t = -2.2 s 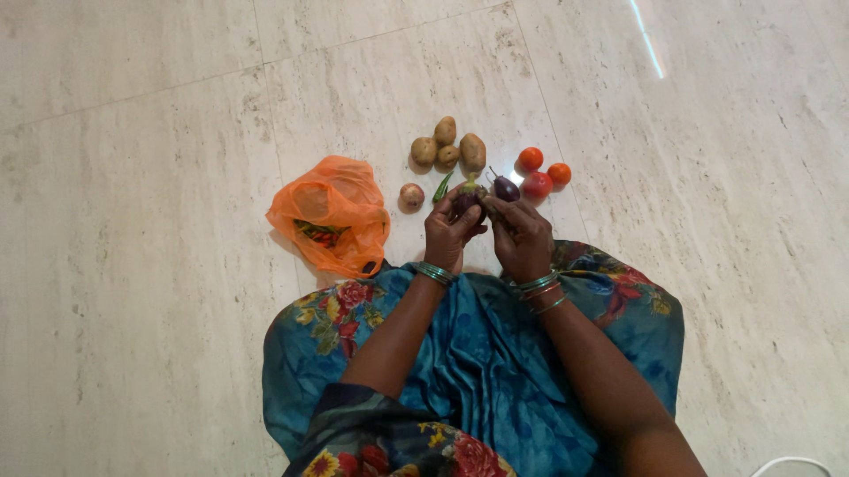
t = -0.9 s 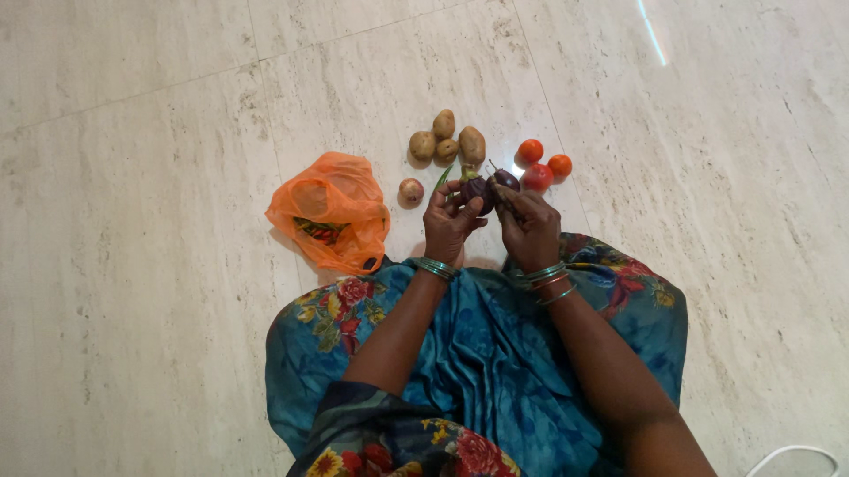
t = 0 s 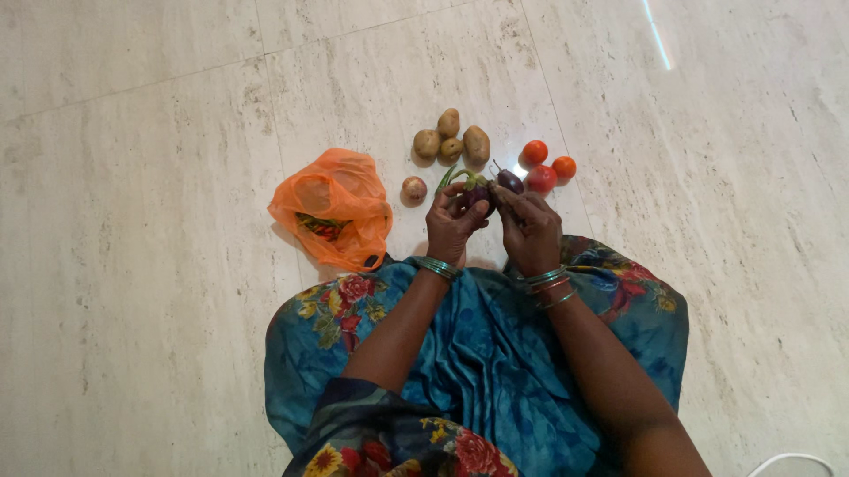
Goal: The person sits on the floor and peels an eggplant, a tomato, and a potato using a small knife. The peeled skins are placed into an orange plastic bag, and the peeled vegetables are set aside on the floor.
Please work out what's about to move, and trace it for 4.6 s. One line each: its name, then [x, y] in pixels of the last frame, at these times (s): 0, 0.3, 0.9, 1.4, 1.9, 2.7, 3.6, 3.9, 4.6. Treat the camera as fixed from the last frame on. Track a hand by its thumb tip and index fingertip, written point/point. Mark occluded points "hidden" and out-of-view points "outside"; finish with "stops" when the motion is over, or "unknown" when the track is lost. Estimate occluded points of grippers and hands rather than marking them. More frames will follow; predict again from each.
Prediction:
purple eggplant with green stem: [478, 197] [479, 197] [476, 196] [481, 200] [507, 224] [526, 230] stops
folded dark checkered cloth: [503, 200] [503, 201] [498, 199] [572, 167] [566, 170] [560, 177] [552, 183] stops
orange plastic bag: [333, 209] [333, 209] [333, 209] [333, 209] [333, 209] [332, 211] [328, 213] [323, 215] [323, 224]
left hand: [483, 203]/[470, 184] [479, 199]/[477, 181] [477, 199]/[472, 181] [483, 207]/[463, 182] [521, 236]/[503, 204] [345, 237]/[338, 228] [341, 194]/[323, 194] [345, 192]/[334, 199] [349, 218]/[330, 206]
right hand: [500, 205]/[499, 185] [503, 205]/[499, 184] [500, 208]/[496, 184] [572, 178]/[574, 162] [565, 181]/[568, 167] [560, 186]/[562, 172] [551, 190]/[552, 179] stops

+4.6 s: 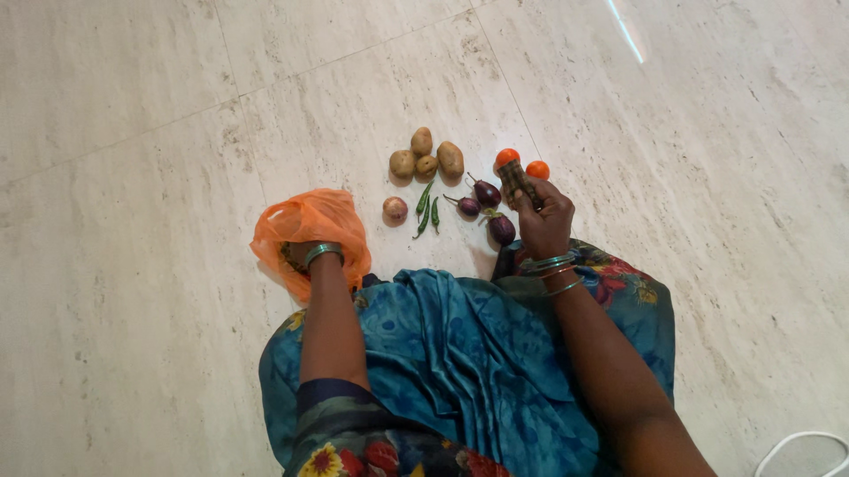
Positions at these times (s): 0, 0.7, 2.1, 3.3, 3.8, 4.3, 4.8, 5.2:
folded dark checkered cloth: [517, 183] [520, 181] [475, 211] stops
orange-red tomato: hidden [360, 242] [456, 217] stops
left hand: [338, 234]/[319, 223] [383, 248]/[369, 250] [460, 224]/[448, 196] [460, 227]/[450, 203] [455, 220]/[444, 199] stops
right hand: [518, 190]/[517, 177] [519, 191]/[518, 186] [476, 220]/[470, 198] [479, 219]/[473, 198] [472, 219]/[467, 198] stops

